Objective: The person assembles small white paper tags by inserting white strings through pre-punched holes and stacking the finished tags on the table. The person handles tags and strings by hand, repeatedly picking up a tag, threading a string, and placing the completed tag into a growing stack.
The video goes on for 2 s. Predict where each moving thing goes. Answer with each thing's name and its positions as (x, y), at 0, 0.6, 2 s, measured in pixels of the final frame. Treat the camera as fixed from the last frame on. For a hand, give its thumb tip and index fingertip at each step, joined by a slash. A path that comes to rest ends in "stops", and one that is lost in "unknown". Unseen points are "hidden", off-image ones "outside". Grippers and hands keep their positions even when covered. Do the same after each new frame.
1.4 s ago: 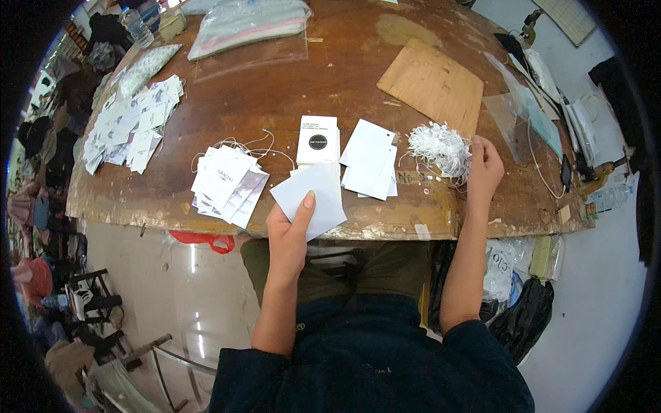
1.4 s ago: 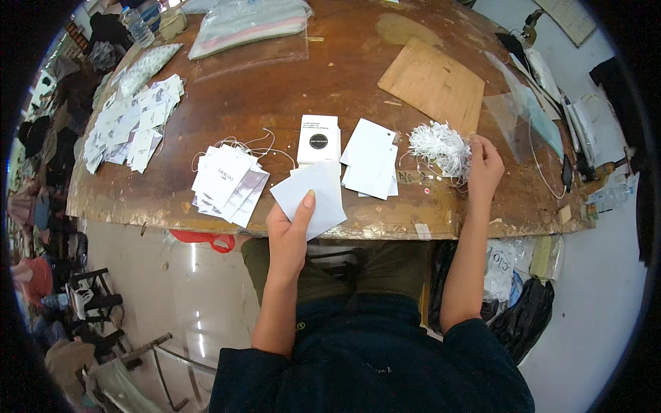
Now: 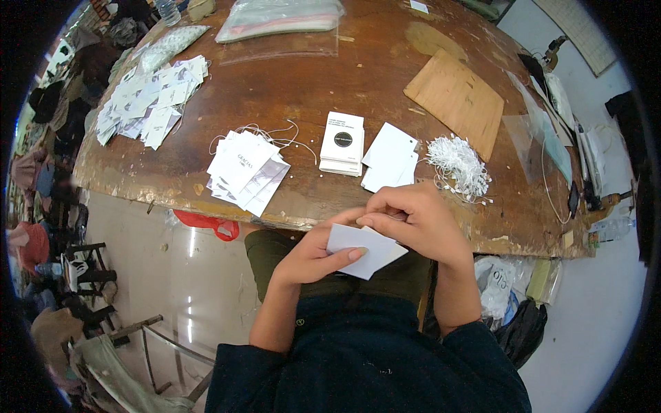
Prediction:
small bunch of white paper tags: (366, 251) (337, 207) (319, 196)
left hand: (358, 252)/(367, 229) (337, 205)/(338, 192) (329, 215)/(340, 202)
right hand: (366, 219)/(373, 218) (402, 188)/(409, 195) (347, 184)/(343, 188)

